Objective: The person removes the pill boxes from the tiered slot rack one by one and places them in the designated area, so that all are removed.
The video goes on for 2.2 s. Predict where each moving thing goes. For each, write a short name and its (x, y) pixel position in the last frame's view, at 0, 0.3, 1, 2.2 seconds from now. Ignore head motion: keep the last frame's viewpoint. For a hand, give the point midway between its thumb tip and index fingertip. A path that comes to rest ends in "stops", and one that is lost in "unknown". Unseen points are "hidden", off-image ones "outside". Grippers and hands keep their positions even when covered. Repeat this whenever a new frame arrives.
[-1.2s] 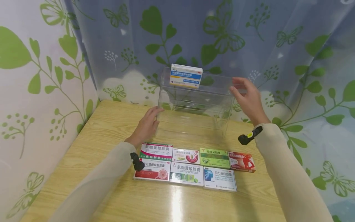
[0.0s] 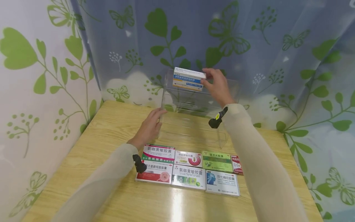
blue, white and orange pill box: (189, 80) (193, 66) (230, 96) (260, 187)
right hand: (200, 78) (206, 70) (244, 92) (267, 172)

